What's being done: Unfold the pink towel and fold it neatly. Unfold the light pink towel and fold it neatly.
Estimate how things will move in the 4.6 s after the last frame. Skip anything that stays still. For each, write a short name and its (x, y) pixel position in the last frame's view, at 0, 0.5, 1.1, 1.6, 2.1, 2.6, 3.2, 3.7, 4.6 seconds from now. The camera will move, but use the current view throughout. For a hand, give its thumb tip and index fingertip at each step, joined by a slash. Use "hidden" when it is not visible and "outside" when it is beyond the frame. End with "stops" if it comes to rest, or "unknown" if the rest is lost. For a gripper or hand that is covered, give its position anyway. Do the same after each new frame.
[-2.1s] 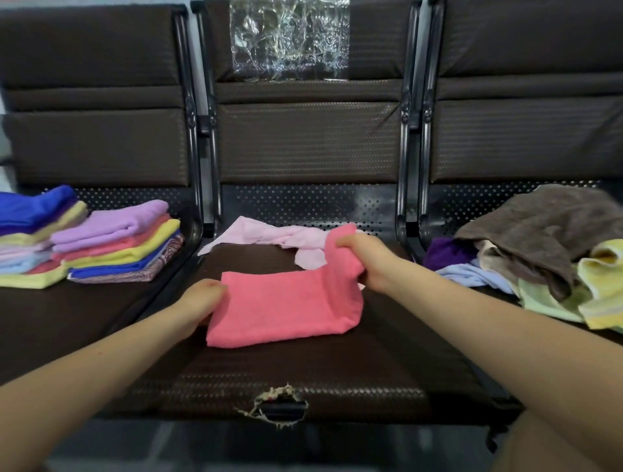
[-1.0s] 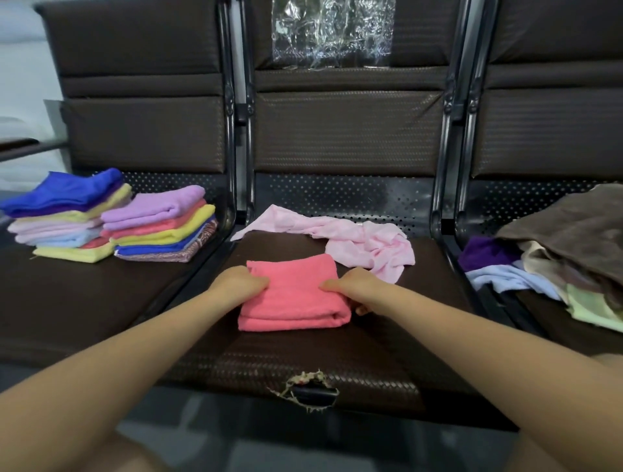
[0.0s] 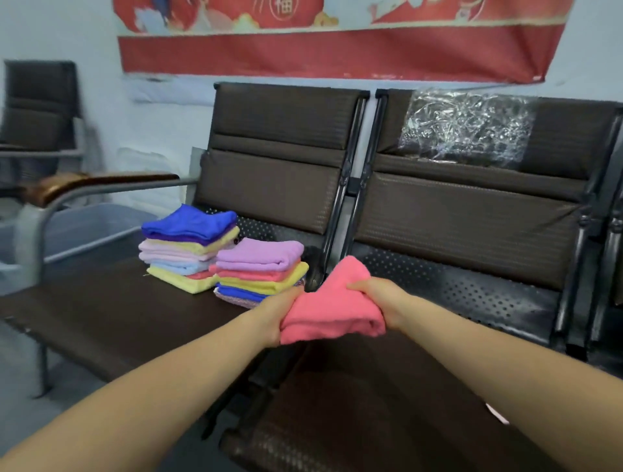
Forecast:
coral pink towel: (333, 307) (266, 218) (256, 241) stops
light pink towel: (497, 414) (497, 414) (497, 414) (497, 414) (483, 333) (523, 351) (452, 447) (447, 438) (430, 389)
left hand: (308, 291)/(317, 301) (243, 213)/(237, 210) (321, 277)/(313, 278) (432, 344)/(432, 356) (435, 339)/(433, 351) (376, 273)/(387, 280) (364, 357)/(350, 378) (364, 373)/(366, 386) (353, 333)/(339, 350)
right hand: (347, 286)/(349, 291) (274, 222)/(276, 222) (396, 280)/(396, 287) (536, 384)/(543, 401) (492, 373)/(500, 381) (586, 311)/(588, 324) (458, 375)/(456, 371) (414, 344)/(429, 365) (485, 364)/(488, 355)

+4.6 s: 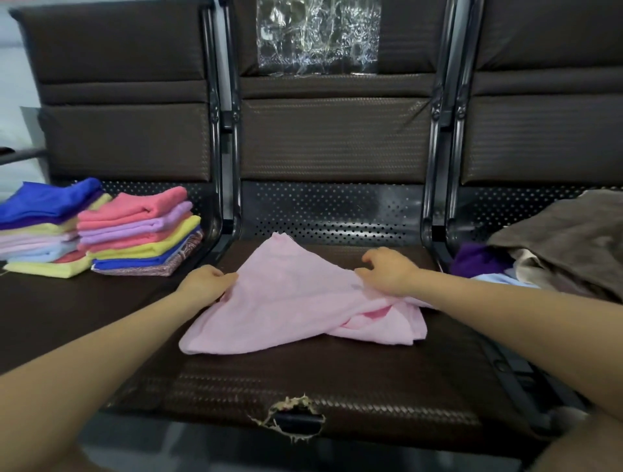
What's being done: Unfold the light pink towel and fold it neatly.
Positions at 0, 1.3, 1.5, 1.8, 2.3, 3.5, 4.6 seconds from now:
light pink towel: (297, 302) (319, 326) (315, 329) (316, 310) (335, 314) (327, 286) (324, 282)
left hand: (237, 273)/(227, 292) (275, 281)/(269, 296) (291, 293)/(283, 297) (294, 246)/(294, 248) (312, 280)/(303, 268) (268, 222)/(256, 206) (292, 223)/(304, 230)
right hand: (356, 267)/(364, 259) (338, 279)/(354, 266) (334, 285)/(340, 286) (350, 237)/(352, 240) (373, 231)/(371, 232) (384, 221)/(390, 212) (375, 294)/(370, 284)

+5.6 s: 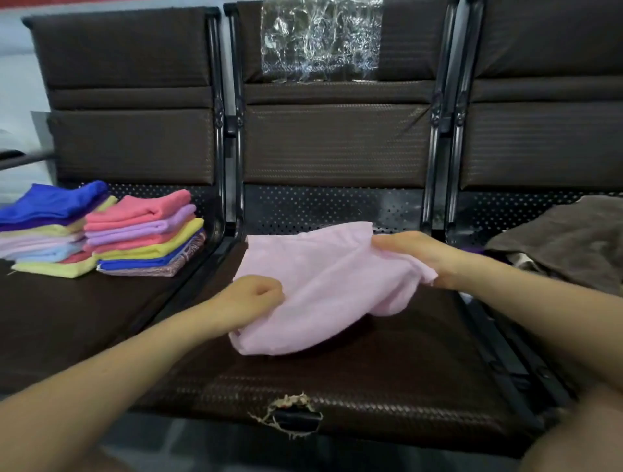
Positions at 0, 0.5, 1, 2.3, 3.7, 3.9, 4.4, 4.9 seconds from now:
light pink towel: (321, 282) (334, 286) (333, 297) (322, 296) (326, 319) (328, 319) (329, 309) (304, 209)
left hand: (287, 294)/(265, 303) (349, 302)/(355, 305) (366, 265)/(366, 255) (285, 281)/(277, 286) (269, 268)/(269, 266) (273, 273)/(274, 271) (260, 275)/(264, 269) (192, 140)/(200, 160)
right hand: (369, 237)/(362, 251) (369, 238)/(377, 258) (372, 236)/(379, 249) (365, 281)/(372, 284) (402, 273)/(400, 270) (401, 281)/(399, 275) (396, 259)/(401, 262) (432, 126)/(428, 126)

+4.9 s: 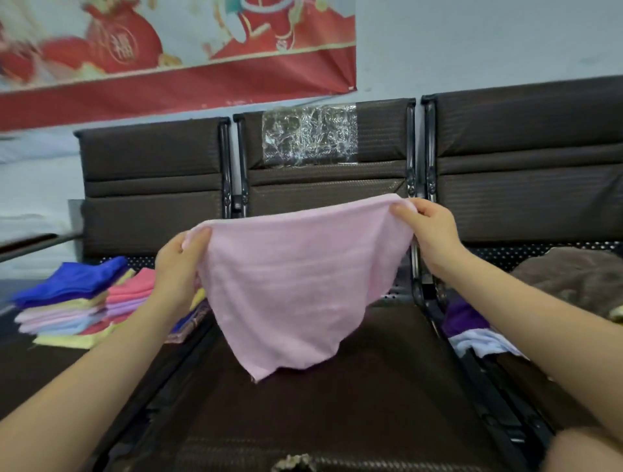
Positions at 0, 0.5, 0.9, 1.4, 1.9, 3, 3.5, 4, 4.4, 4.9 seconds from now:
light pink towel: (297, 277) (303, 292) (313, 383) (307, 390) (307, 368) (308, 366) (307, 364) (310, 366) (314, 363) (305, 362)
left hand: (206, 228)/(211, 242) (153, 187)/(161, 216) (224, 287)/(225, 294) (237, 304)/(238, 302) (299, 338)/(294, 322) (345, 415)/(345, 388) (339, 400)/(333, 407) (310, 394)/(308, 384) (311, 397)/(310, 383) (307, 398)/(303, 399)
right hand: (394, 206)/(390, 206) (404, 171)/(400, 173) (387, 285)/(390, 289) (373, 302)/(378, 297) (382, 343)/(388, 340) (415, 394)/(428, 404) (387, 345)/(392, 351) (368, 338)/(377, 343) (393, 304)/(385, 306) (323, 403)/(333, 395)

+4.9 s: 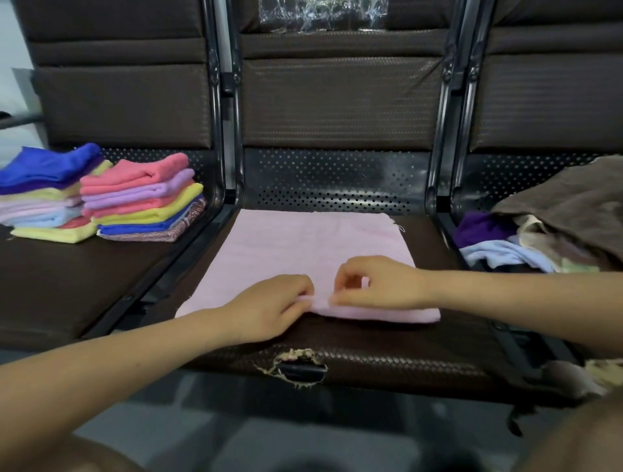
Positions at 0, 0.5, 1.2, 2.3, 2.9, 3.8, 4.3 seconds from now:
light pink towel: (311, 263) (324, 252) (332, 273) (317, 259) (273, 264) (264, 257) (268, 266)
left hand: (313, 298)/(308, 299) (269, 268)/(244, 271) (245, 239)/(254, 245) (239, 245)/(228, 259) (219, 242)/(227, 247) (232, 234)/(234, 237) (255, 256)/(243, 263)
right hand: (330, 303)/(340, 296) (404, 257)/(419, 268) (410, 235)/(411, 246) (383, 242)/(394, 244) (276, 209)/(276, 222) (293, 248)/(310, 250) (292, 253)/(312, 255)

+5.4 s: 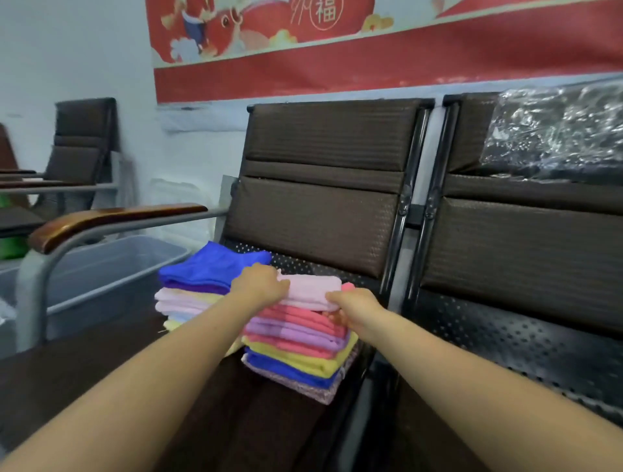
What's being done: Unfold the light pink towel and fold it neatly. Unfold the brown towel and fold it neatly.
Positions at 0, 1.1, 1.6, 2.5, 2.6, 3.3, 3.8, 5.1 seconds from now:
light pink towel: (308, 290) hidden hidden (373, 316) stops

